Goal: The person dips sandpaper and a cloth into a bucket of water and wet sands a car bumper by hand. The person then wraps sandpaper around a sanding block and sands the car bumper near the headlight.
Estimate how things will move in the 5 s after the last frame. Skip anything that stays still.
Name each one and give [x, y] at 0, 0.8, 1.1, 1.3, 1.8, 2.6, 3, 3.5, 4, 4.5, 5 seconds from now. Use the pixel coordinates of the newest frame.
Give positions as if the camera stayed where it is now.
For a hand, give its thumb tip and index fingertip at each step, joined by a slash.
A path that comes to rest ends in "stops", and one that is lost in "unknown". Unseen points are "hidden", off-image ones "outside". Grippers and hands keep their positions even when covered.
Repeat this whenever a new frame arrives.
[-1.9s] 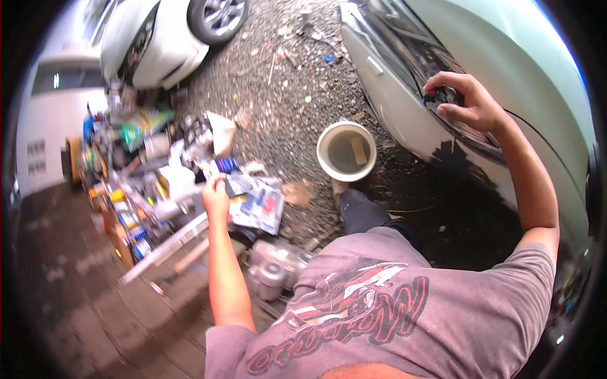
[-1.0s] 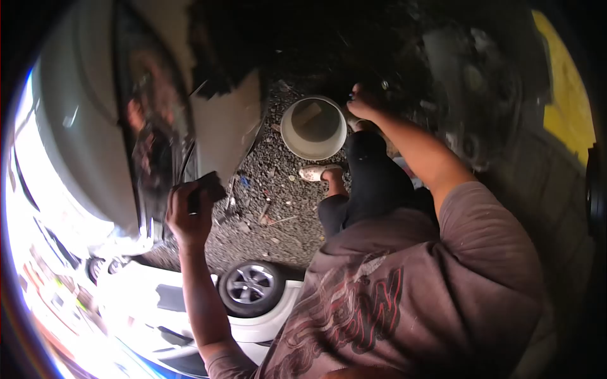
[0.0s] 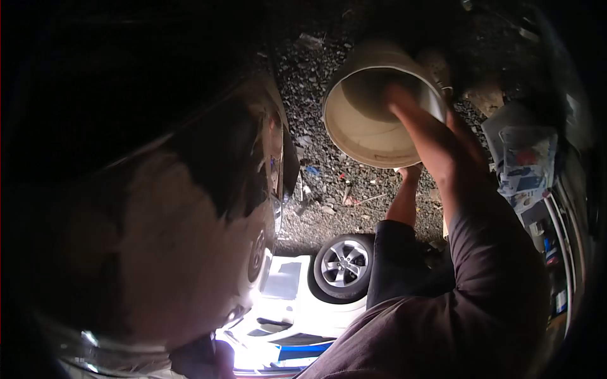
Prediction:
dark sandpaper sheet: [197, 351] [214, 346] [217, 344] [221, 349] outside [359, 166] [283, 169] [262, 208] [261, 241] [304, 182] [256, 203]
dark blue wet cloth: hidden hidden hidden hidden outside [126, 377] [109, 346] [109, 352] [105, 341] [101, 338] [113, 351]
left hand: [195, 323]/[192, 332] [199, 345]/[201, 359] [205, 343]/[200, 357] [212, 348]/[200, 369] outside [130, 377]/[102, 373] [110, 355]/[74, 338] [119, 355]/[75, 341] [106, 347]/[67, 335] [103, 344]/[62, 330] [117, 355]/[73, 343]
right hand: [386, 96]/[386, 94] [187, 183]/[191, 120] [228, 154]/[223, 112] [250, 227]/[246, 199] outside [351, 170]/[349, 157] [278, 172]/[284, 150] [268, 231]/[264, 198] [267, 261]/[261, 226] [296, 198]/[303, 156] [248, 230]/[259, 185]

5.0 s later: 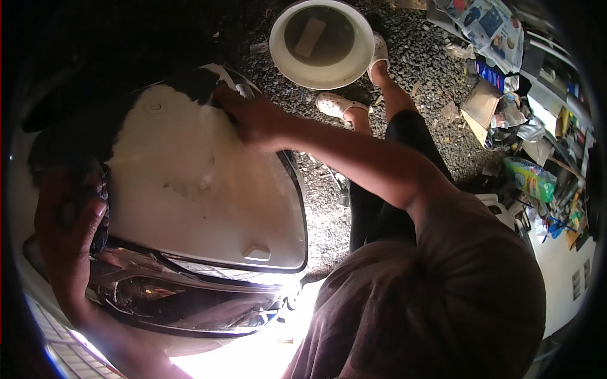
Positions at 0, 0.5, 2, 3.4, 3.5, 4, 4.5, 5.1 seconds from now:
dark sandpaper sheet: [224, 102] [226, 105] [214, 131] [225, 120] [228, 127] [247, 138] [249, 123] [250, 128]
dark blue wet cloth: [92, 207] [92, 207] [121, 236] stops
left hand: [92, 203]/[65, 172] [94, 207]/[67, 174] [132, 237]/[128, 211] [135, 238]/[131, 211] [135, 240]/[131, 215] [138, 245]/[134, 221] [132, 240]/[125, 217] [130, 239]/[124, 212]
right hand: [229, 130]/[220, 90] [235, 132]/[222, 88] [225, 130]/[195, 93] [244, 139]/[222, 97] [240, 147]/[218, 103] [262, 150]/[241, 109] [263, 145]/[246, 106] [271, 144]/[249, 107]

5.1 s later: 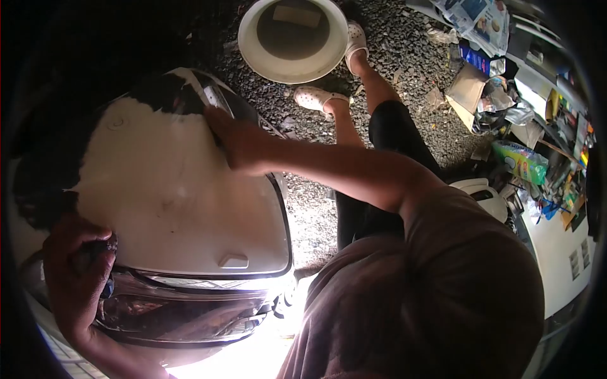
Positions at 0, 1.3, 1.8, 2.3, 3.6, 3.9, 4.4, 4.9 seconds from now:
dark sandpaper sheet: [215, 133] [213, 146] [201, 111] [212, 148] [216, 137] [222, 138] [202, 103] [196, 100]
dark blue wet cloth: [99, 258] [117, 288] [115, 288] [113, 286] [108, 284] stops
left hand: [104, 261]/[95, 236] [137, 291]/[111, 285] [137, 296]/[115, 288] [135, 287]/[111, 278] [134, 286]/[110, 277] [132, 285]/[108, 278] [136, 288]/[114, 278] [130, 278]/[106, 276]
right hand: [239, 147]/[214, 110] [225, 157]/[202, 114] [215, 123]/[195, 90] [233, 155]/[199, 116] [234, 147]/[208, 109] [234, 151]/[216, 111] [219, 121]/[198, 87] [211, 120]/[192, 85]

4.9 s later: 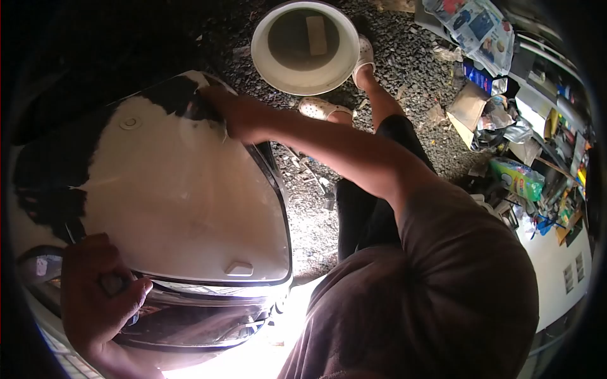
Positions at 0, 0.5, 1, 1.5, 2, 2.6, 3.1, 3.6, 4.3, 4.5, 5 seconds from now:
dark sandpaper sheet: [209, 106] [206, 106] [195, 100] [192, 86] [191, 99] [190, 90] [186, 101] [178, 92] [171, 111] [165, 103] [169, 123]
dark blue wet cloth: [116, 286] [117, 287] [118, 288] [117, 289] [119, 289] [105, 281] [109, 280] [99, 274] [100, 275] [110, 280] [110, 276]
left hand: [140, 283]/[115, 280] [141, 289]/[121, 285] [143, 294]/[121, 287] [142, 300]/[118, 290] [144, 298]/[121, 288] [124, 273]/[103, 277] [130, 277]/[105, 277] [123, 274]/[98, 274] [123, 271]/[99, 271] [132, 280]/[107, 275] [129, 277]/[107, 271]
right hand: [222, 127]/[206, 90] [212, 121]/[197, 83] [196, 117]/[191, 90] [197, 98]/[182, 72] [190, 104]/[179, 77] [197, 102]/[181, 80] [192, 113]/[167, 83] [188, 116]/[167, 85] [188, 119]/[154, 92] [183, 111]/[152, 89] [188, 127]/[147, 102]

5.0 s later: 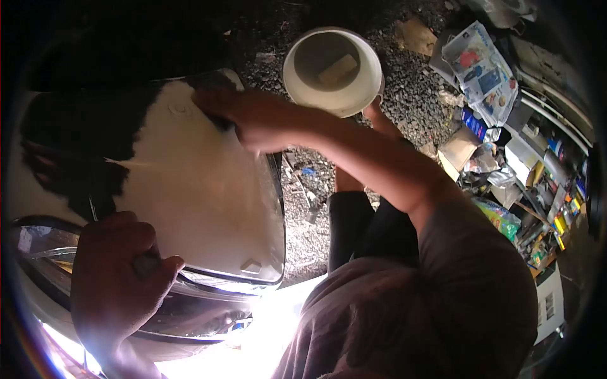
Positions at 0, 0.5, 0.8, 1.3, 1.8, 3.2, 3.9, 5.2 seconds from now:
dark sandpaper sheet: [216, 119] [207, 112] [208, 115] [191, 104] [210, 99] [197, 163] [179, 232] [201, 104]
dark blue wet cloth: [147, 265] [138, 260] [138, 261] [143, 261] [148, 264] [121, 260] [130, 284] [111, 234]
left hand: [168, 267]/[146, 260] [165, 261]/[142, 257] [164, 261]/[141, 257] [169, 264]/[146, 259] [169, 267]/[147, 261] [146, 243]/[130, 233] [142, 246]/[128, 237] [121, 195]/[107, 204]
right hand: [235, 128]/[198, 92] [221, 122]/[184, 86] [222, 122]/[184, 88] [205, 116]/[176, 78] [228, 111]/[194, 77] [218, 133]/[219, 113] [141, 224]/[137, 195] [211, 123]/[203, 102]

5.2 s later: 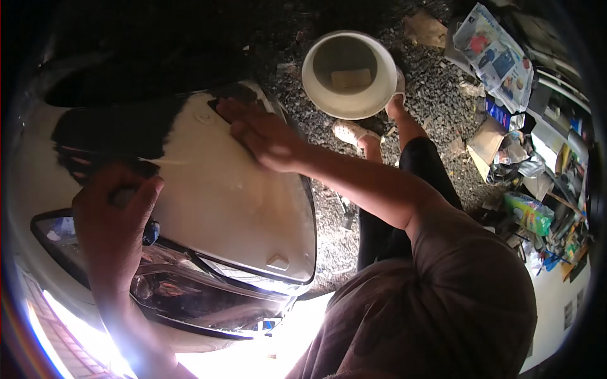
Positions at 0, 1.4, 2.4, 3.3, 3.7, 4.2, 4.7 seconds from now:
dark sandpaper sheet: [223, 111] [186, 178] [239, 207] [227, 147] hidden hidden hidden
dark blue wet cloth: [140, 216] [147, 240] [179, 266] [192, 220] hidden hidden hidden
left hand: [152, 183]/[139, 191] [159, 193]/[156, 182] [197, 222]/[186, 222] [176, 136]/[195, 159] unknown
right hand: [233, 127]/[225, 109] [188, 143]/[157, 133] [285, 181]/[267, 179] [345, 80]/[337, 77] unknown

